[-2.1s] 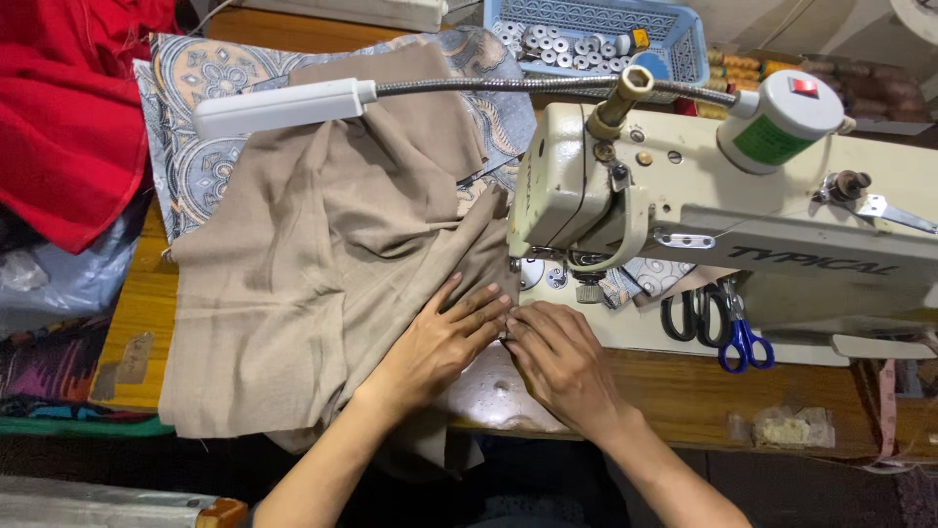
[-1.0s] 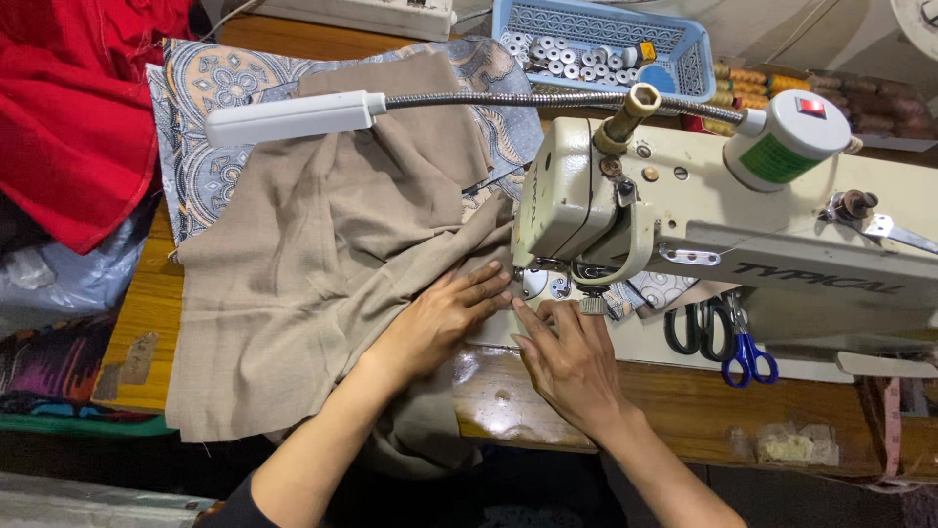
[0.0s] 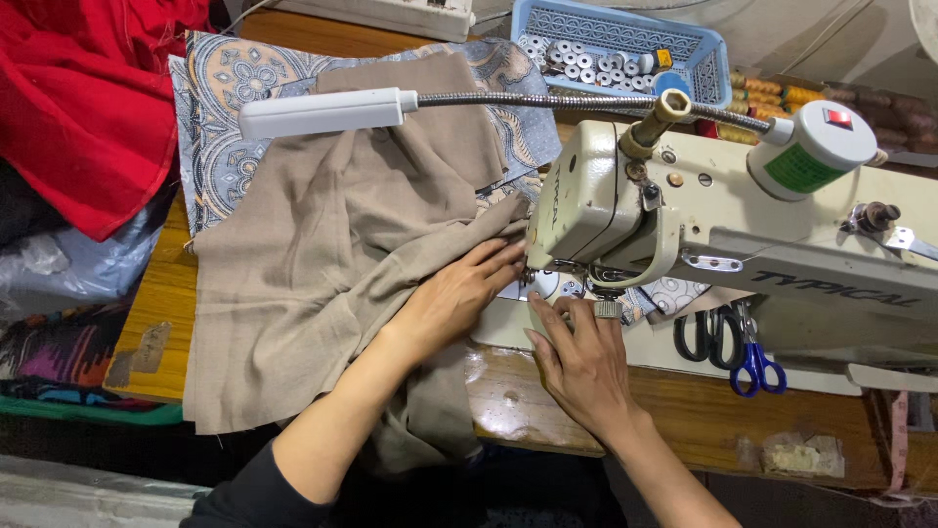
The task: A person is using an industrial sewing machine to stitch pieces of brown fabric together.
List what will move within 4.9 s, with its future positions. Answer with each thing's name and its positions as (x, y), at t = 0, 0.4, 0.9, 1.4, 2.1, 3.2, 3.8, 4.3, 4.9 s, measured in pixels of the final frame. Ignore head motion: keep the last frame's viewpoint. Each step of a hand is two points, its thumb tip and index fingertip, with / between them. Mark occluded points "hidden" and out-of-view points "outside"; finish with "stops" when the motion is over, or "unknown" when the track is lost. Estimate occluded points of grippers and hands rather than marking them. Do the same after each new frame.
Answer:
large brown fabric garment: (352, 286) (351, 285) (353, 285) (364, 308) (394, 355) (407, 365) (480, 364) (448, 348) (452, 373)
left hand: (483, 280)/(521, 269) (483, 277)/(518, 246) (477, 284)/(488, 258) (475, 324)/(455, 311) (421, 336)/(464, 302) (568, 393)/(537, 387) (567, 441)/(534, 424) (512, 341)/(538, 301) (520, 329)/(515, 325)
right hand: (534, 330)/(531, 298) (535, 331)/(531, 299) (538, 334)/(532, 305) (552, 383)/(523, 372) (523, 377)/(544, 386) (592, 341)/(547, 346) (574, 337)/(571, 305) (523, 336)/(543, 299) (526, 363)/(547, 327)

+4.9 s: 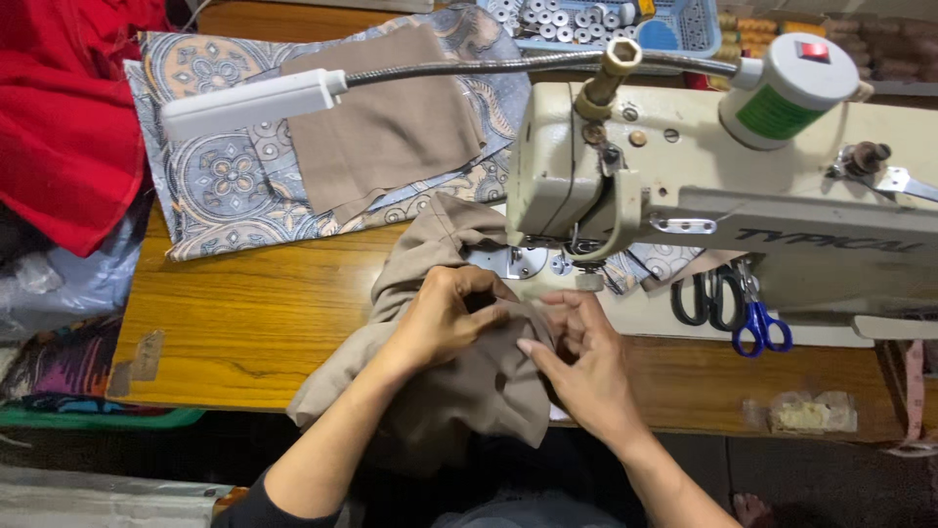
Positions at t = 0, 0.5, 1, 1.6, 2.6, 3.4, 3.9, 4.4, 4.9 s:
large brown fabric garment: (447, 359) (452, 370) (448, 364) (449, 356) (440, 343) (412, 325) stops
left hand: (512, 310)/(507, 306) (511, 313)/(494, 320) (518, 313)/(520, 312) (522, 294)/(515, 299) (512, 279)/(508, 279) (516, 323)/(522, 274) (516, 314)/(524, 269) stops
right hand: (522, 344)/(541, 306) (553, 417)/(533, 384) (542, 350)/(564, 377) (525, 355)/(542, 340) (529, 343)/(522, 340) (527, 343)/(516, 328) (526, 342)/(513, 319) stops

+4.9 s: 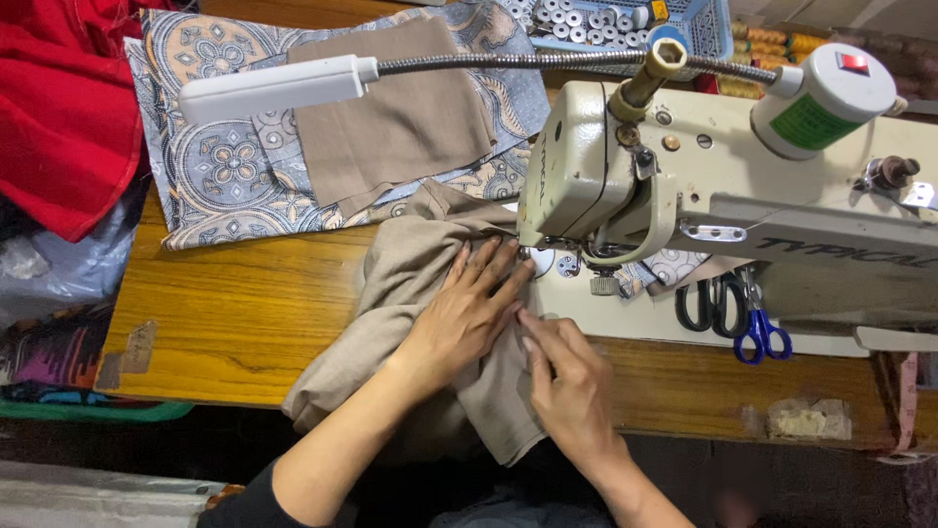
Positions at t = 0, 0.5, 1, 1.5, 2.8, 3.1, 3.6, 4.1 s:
large brown fabric garment: (413, 315) (419, 315) (410, 316) (408, 311) (390, 308) stops
left hand: (517, 306)/(531, 266) (513, 353)/(525, 341) (489, 352)/(523, 323) (488, 348)/(525, 317) (493, 323)/(521, 285) (489, 311)/(521, 277) (492, 328)/(507, 320) (513, 351)/(522, 335)
right hand: (532, 341)/(520, 312) (531, 361)/(548, 338) (542, 386)/(517, 366) (526, 378)/(513, 369) (534, 342)/(504, 335) (528, 334)/(504, 328) (524, 330)/(509, 326) (534, 339)/(531, 337)

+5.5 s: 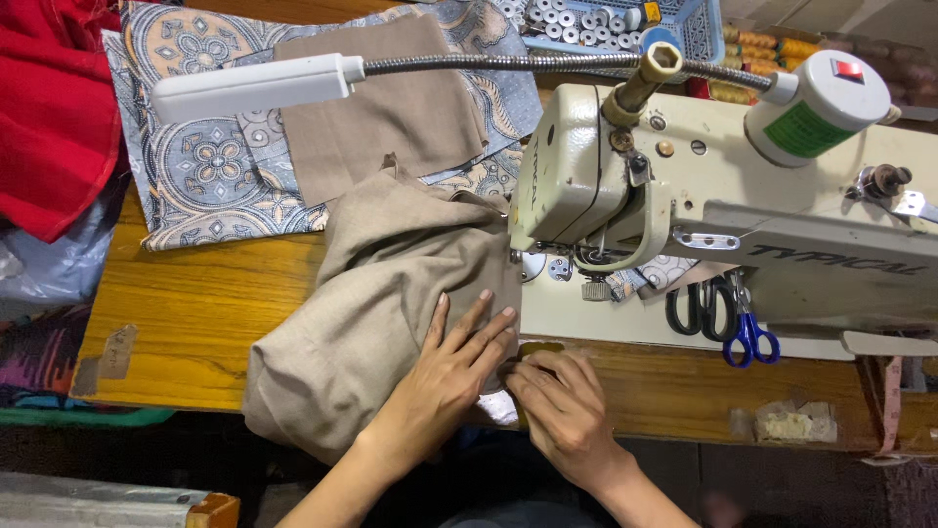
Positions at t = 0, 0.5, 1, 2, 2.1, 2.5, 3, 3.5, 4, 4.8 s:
large brown fabric garment: (384, 301) (382, 299) (379, 299) (376, 311) (373, 313) (378, 319) (378, 340) (380, 312) (385, 310) (388, 310)
left hand: (486, 371)/(512, 333) (489, 356)/(512, 320) (491, 348)/(512, 311) (577, 288)/(564, 272) (571, 286)/(561, 295) (558, 443)/(564, 439) outside (502, 377)/(519, 357) (499, 369)/(502, 375) (490, 349)/(488, 354)
right hand: (518, 382)/(509, 381) (518, 368)/(510, 370) (521, 354)/(509, 352) (517, 359)/(519, 365) (520, 360)/(526, 374) (516, 369)/(512, 357) (518, 402)/(508, 383) (577, 334)/(557, 358) (515, 370)/(493, 348) (506, 431)/(498, 425)

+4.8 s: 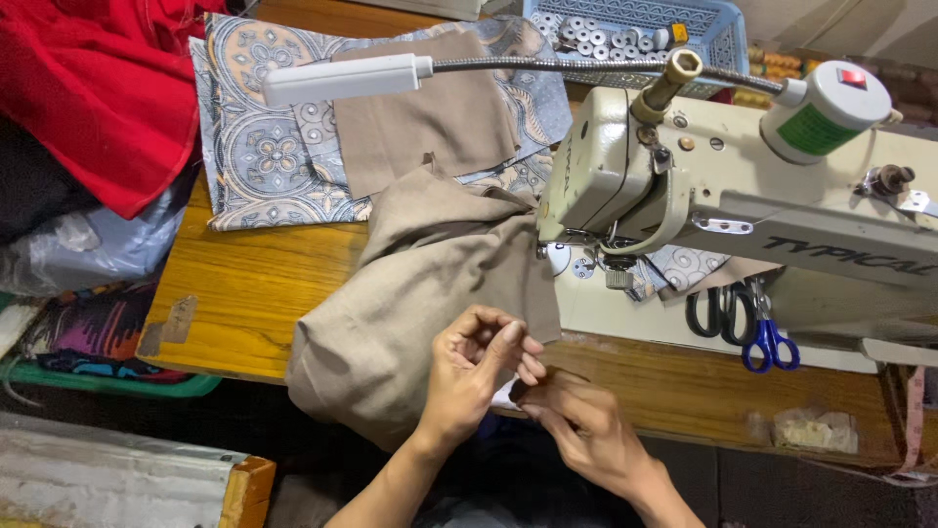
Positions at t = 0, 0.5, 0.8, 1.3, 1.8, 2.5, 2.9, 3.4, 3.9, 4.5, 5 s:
left hand: (518, 327)/(516, 333) (544, 274)/(541, 284) (535, 260)/(531, 251) (535, 260)/(540, 257) (533, 260)/(536, 257) (526, 257)/(527, 253) (529, 256)/(531, 251) (530, 256)/(532, 251) (530, 257)/(532, 251) (530, 255)/(532, 250) (531, 250)/(535, 244)
right hand: (529, 408)/(521, 402) (518, 394)/(535, 397) (621, 281)/(600, 289) (549, 255)/(566, 277) (548, 255)/(556, 272) (561, 266)/(553, 262) (559, 262)/(550, 265) (553, 248)/(549, 277) (556, 248)/(548, 270) (554, 248)/(550, 274) (550, 238)/(552, 271)

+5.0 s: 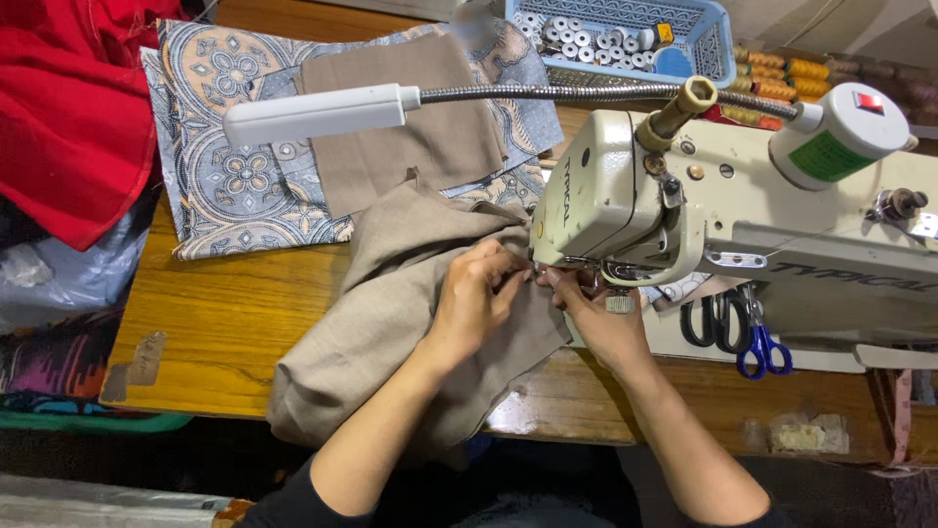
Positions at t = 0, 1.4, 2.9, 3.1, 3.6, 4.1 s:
blue-handled scissors: (761, 342) (761, 342) (761, 342) (761, 342) (727, 315) (723, 355)
left hand: (525, 273)/(530, 266) (533, 281)/(530, 277) (530, 272)/(533, 263) (542, 279)/(543, 273) (523, 302)/(528, 300) (555, 293)/(553, 288)
right hand: (545, 260)/(548, 295) (539, 264)/(556, 303) (569, 269)/(570, 285) (563, 272)/(567, 277) (738, 345)/(743, 339) (739, 389)/(747, 390)

